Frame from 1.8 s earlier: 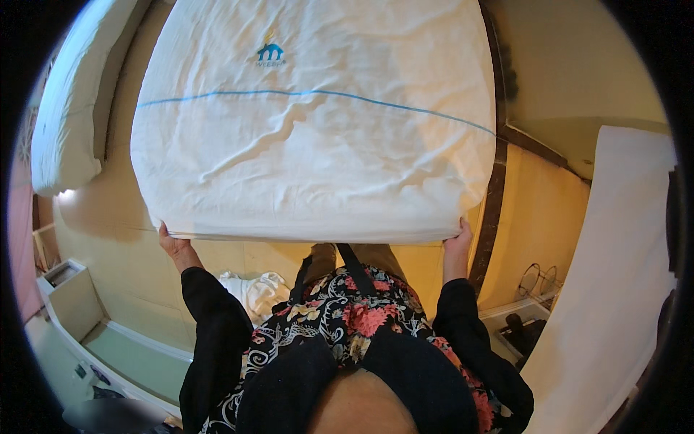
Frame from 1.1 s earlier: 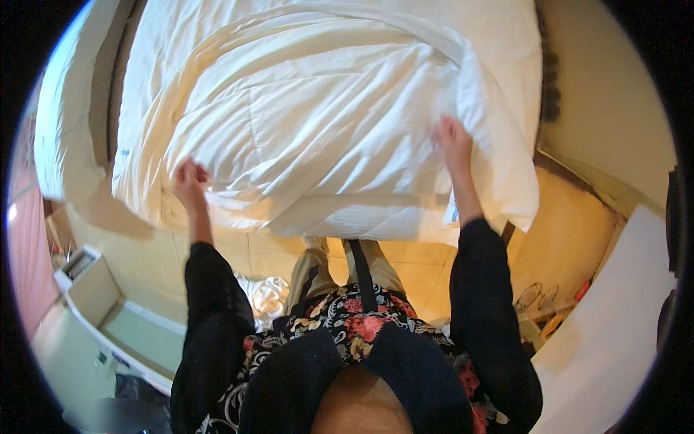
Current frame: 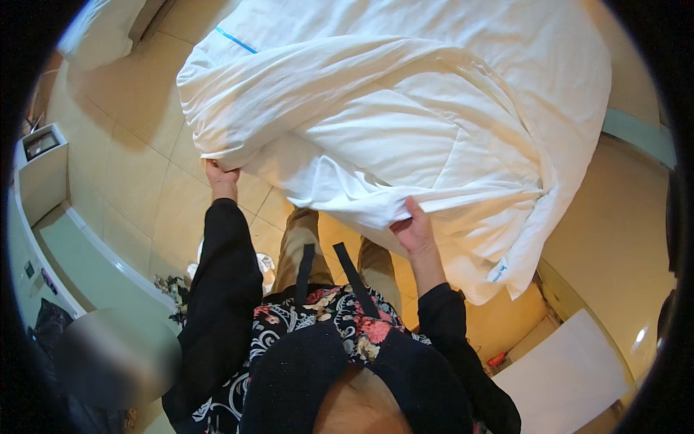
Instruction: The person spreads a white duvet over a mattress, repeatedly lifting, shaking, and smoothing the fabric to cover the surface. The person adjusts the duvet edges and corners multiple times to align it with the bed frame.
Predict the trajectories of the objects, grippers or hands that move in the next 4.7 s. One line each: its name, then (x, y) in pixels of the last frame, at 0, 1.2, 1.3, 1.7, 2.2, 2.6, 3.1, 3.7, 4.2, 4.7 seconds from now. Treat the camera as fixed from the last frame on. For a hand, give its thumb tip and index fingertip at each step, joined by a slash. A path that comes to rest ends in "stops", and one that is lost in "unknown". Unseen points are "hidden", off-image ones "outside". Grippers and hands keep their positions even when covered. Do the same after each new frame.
white duvet: (396, 114) (388, 75) (391, 64) (364, 48) (343, 35) (338, 37) (327, 37) (333, 36) (369, 44) (396, 40)
left hand: (208, 152)/(218, 145) (180, 79)/(171, 67) (190, 53)/(188, 37) (186, 24)/(191, 21) (154, 9)/(159, 6) (195, 15)/(192, 11) (203, 73)/(218, 78) (174, 31)/(177, 41) (259, 5)/outside (278, 0)/(275, 1)
right hand: (411, 197)/(400, 189) (357, 117)/(371, 96) (369, 105)/(380, 87) (389, 93)/(393, 95) (385, 92)/(382, 81) (404, 12)/(413, 13) (255, 127)/(282, 118) (249, 123)/(283, 118) (244, 119)/(267, 114) (307, 49)/(313, 47)

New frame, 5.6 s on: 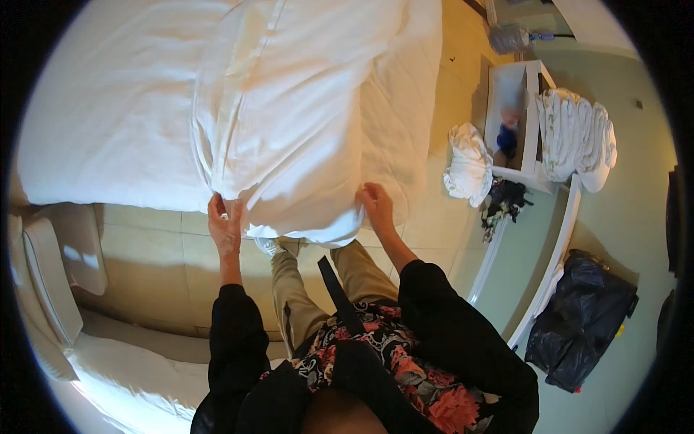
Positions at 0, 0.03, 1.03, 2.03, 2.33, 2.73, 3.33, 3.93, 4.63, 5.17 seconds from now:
white duvet: (233, 114) (239, 113) (247, 107) (239, 106) (240, 119) (238, 161) (265, 152) (304, 99) (191, 90) (191, 90)
left hand: (232, 204)/(222, 199) (238, 200)/(223, 195) (270, 98)/(256, 105) (228, 228)/(231, 242) (305, 290)/(331, 276) (308, 285)/(312, 272) (313, 293)/(313, 282) (298, 237)/(283, 235) (380, 154)/(381, 164) (375, 149)/(371, 164)
right hand: (359, 189)/(363, 182) (356, 198)/(360, 190) (336, 231)/(331, 225) (324, 271)/(319, 270) (326, 272)/(318, 274) (354, 153)/(356, 164) (382, 128)/(381, 136) (406, 138)/(406, 112) (416, 132)/(407, 115) (487, 106)/(483, 109)

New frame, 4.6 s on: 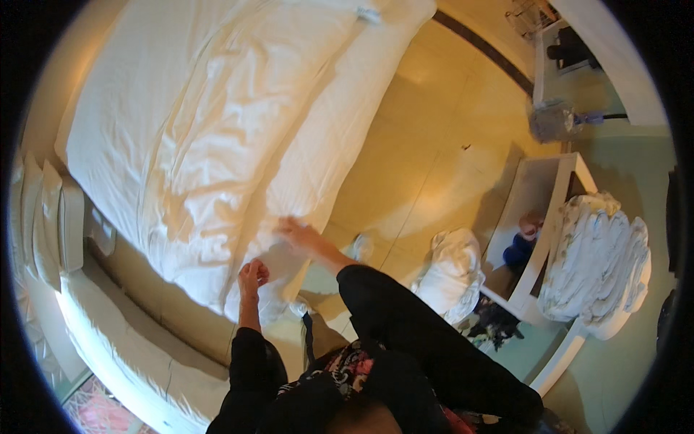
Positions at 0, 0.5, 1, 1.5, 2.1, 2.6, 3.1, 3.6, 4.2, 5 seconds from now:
white duvet: (206, 136) (206, 136) (206, 136) (279, 4) outside outside outside outside outside outside
left hand: (251, 260)/(255, 267) (266, 250)/(264, 262) (351, 68)/(351, 79) (338, 19)/(340, 30) outside outside/(373, 2) outside outside outside/(411, 7) outside/(416, 4)
right hand: (288, 247)/(279, 228) (434, 217)/(432, 219) (493, 196)/(489, 201) (456, 16)/(453, 4) outside outside outside outside outside outside

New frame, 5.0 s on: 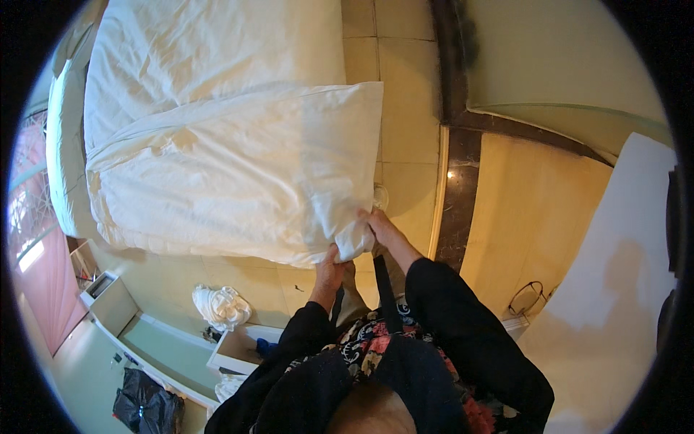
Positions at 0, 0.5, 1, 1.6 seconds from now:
white duvet: (233, 125) (226, 143) (217, 154) (186, 165)
left hand: (334, 246)/(335, 239) (346, 245)/(351, 242) (337, 247)/(340, 242) (243, 231)/(249, 230)
right hand: (356, 210)/(354, 212) (367, 220)/(367, 219) (377, 219)/(378, 214) (311, 201)/(312, 187)

